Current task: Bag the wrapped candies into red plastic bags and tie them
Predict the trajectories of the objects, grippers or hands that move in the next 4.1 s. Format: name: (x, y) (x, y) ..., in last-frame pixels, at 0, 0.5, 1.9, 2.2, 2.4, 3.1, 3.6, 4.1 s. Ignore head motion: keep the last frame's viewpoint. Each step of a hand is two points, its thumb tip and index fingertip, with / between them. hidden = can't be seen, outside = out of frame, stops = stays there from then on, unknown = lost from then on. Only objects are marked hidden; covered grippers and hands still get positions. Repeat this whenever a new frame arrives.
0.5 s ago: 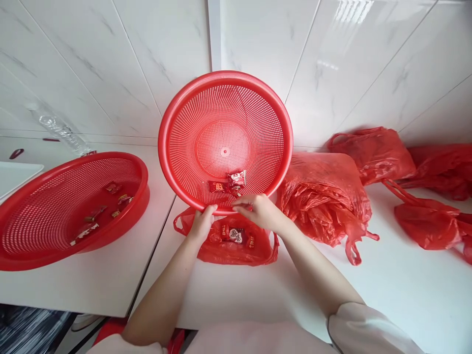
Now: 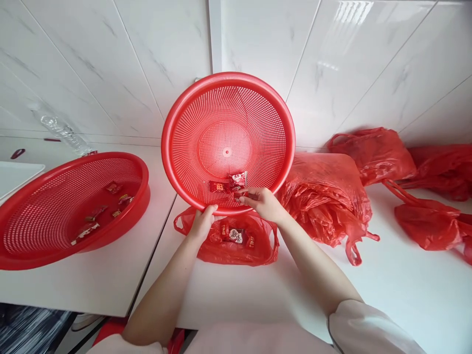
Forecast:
red plastic colander basket: (228, 145) (227, 145) (237, 148) (241, 149) (224, 145) (226, 139) (241, 147) (223, 139)
small dark red and silver candy: (239, 195) (231, 240) stops
dark red candy packet with gold label: (218, 187) (218, 187) (218, 187) (233, 202) (239, 198) (227, 228) (227, 228) hidden
red and white candy packet: (238, 179) (238, 179) (238, 179) (238, 179) (238, 179) (238, 179) (234, 202) (248, 202)
left hand: (218, 204)/(217, 197) (218, 204)/(219, 199) (226, 208)/(228, 202) (224, 208)/(227, 205) (217, 203)/(217, 201) (217, 204)/(217, 202) (223, 207)/(224, 205) (214, 203)/(213, 205)
right hand: (241, 199)/(236, 196) (239, 206)/(232, 206) (238, 204)/(233, 191) (232, 219)/(228, 205) (238, 205)/(239, 210) (238, 203)/(233, 195) (237, 218)/(233, 198) (245, 198)/(249, 208)

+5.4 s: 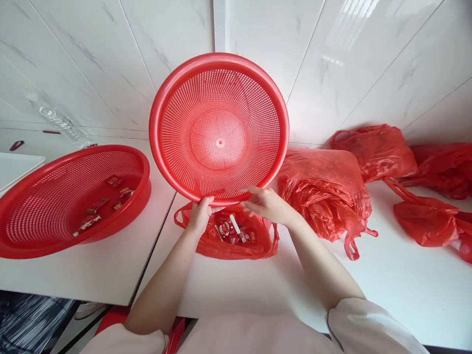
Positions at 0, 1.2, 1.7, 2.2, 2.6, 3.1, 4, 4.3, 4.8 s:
red plastic colander basket: (219, 132) (312, 65) (244, 85) (0, 286) (50, 223) (40, 207) stops
red plastic colander basket: (74, 202) (103, 178) (192, 178) (219, 163) (219, 164) (220, 157) stops
red plastic bag: (232, 235) (232, 235) (232, 235) (232, 235) (232, 235) (232, 235) (249, 230) (286, 255) (245, 246)
left hand: (214, 196)/(213, 190) (151, 192)/(152, 184) (203, 195)/(206, 189) (211, 194)/(179, 174) (212, 195)/(178, 175) (204, 197)/(177, 178) (167, 187)/(168, 179) (268, 220)/(258, 168) (251, 186)/(257, 201)
right hand: (243, 205)/(235, 192) (312, 165)/(328, 157) (282, 181)/(293, 170) (125, 282)/(134, 247) (106, 242)/(124, 218) (135, 267)/(120, 232) (332, 209)/(318, 194) (303, 215)/(281, 186) (263, 195)/(258, 185)

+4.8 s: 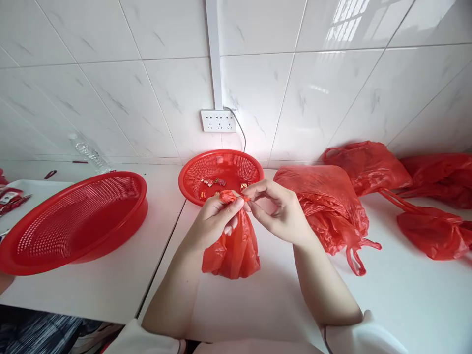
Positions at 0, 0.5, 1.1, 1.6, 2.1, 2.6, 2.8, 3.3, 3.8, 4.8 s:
red plastic bag: (232, 242) (234, 215) (237, 231) (248, 210) (245, 223) (254, 234) (369, 207) (409, 206) (446, 204) (446, 204)
red plastic bag: hidden hidden hidden hidden hidden hidden hidden hidden (328, 219) (255, 188)
left hand: (241, 198)/(248, 211) (229, 205)/(238, 205) (236, 204)/(244, 197) (196, 188)/(192, 208) (211, 209)/(210, 211) (208, 206)/(207, 195) (207, 206)/(206, 195) (213, 207)/(211, 196) (215, 206)/(213, 199) (231, 185)/(231, 185)
right hand: (252, 205)/(245, 197) (245, 203)/(239, 193) (253, 195)/(252, 202) unknown

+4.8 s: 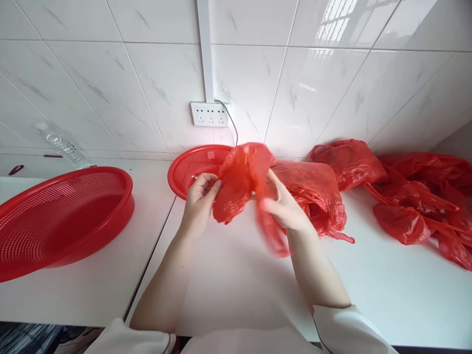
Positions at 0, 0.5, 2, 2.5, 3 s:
red plastic bag: (247, 184) (241, 192) (239, 227) (233, 248) (234, 238)
left hand: (223, 180)/(222, 181) (182, 172)/(185, 177) (216, 222)/(208, 232) (231, 242)/(230, 251) (215, 250)/(224, 242)

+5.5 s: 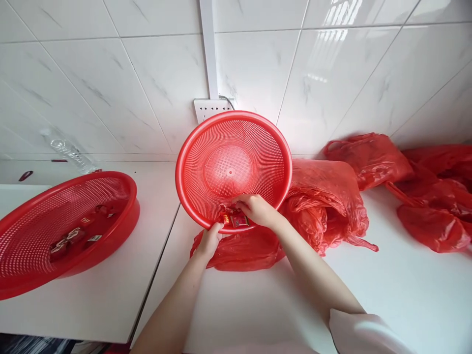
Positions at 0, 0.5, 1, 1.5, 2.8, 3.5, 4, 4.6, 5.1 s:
red plastic colander basket: (234, 172) (231, 174) (231, 174) (228, 171) (233, 167) (229, 171) (221, 168) (237, 170) (223, 163)
small brown and gold candy: (240, 220) (241, 237) (243, 256) stops
red candy packet with white pattern: hidden hidden hidden (239, 209) (239, 209) (251, 243) stops
small orange-red candy: (225, 218) (225, 218) (225, 218) (225, 218) (225, 218) (236, 226) (244, 231) (263, 256) (263, 256)
dark red candy packet with white emblem: hidden hidden hidden hidden hidden hidden hidden (243, 209) (247, 220)
right hand: (238, 205)/(230, 205) (245, 225)/(236, 225) (251, 224)/(246, 221) (252, 210)/(245, 211) (247, 205)/(242, 204) (240, 213)/(232, 214) (245, 225)/(239, 228) (241, 211)/(234, 208) (244, 220)/(236, 217)

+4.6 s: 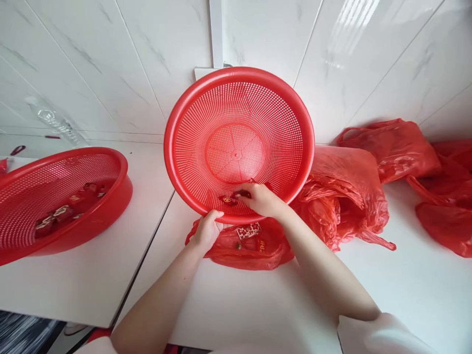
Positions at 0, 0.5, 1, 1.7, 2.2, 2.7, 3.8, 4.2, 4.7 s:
red plastic colander basket: (238, 147) (222, 137) (241, 141) (223, 136) (224, 140) (222, 140) (227, 133) (201, 125) (204, 118)
dark red candy packet with white emblem: (242, 196) (246, 206) (240, 234) stops
small dark red candy: (228, 200) (228, 200) (236, 199) (256, 242) stops
red and gold candy packet: (253, 180) (253, 180) (253, 180) (253, 180) (250, 204) (249, 212) (273, 237) stops
red candy with yellow label: (247, 181) (247, 181) (247, 181) (247, 181) (247, 181) (247, 181) (240, 203) (236, 212) (230, 225)
left hand: (224, 211)/(231, 203) (217, 207)/(226, 202) (224, 211)/(229, 198) (217, 207)/(224, 202) (217, 207)/(225, 202) (217, 206)/(228, 200) (217, 207)/(223, 202) (204, 201)/(208, 191) (187, 196)/(204, 191)
right hand: (240, 197)/(232, 194) (242, 204)/(234, 202) (236, 205)/(226, 197) (248, 194)/(239, 194) (246, 215)/(236, 207) (246, 221)/(251, 222) (244, 203)/(237, 208) (255, 212)/(241, 212) (251, 186)/(253, 172)

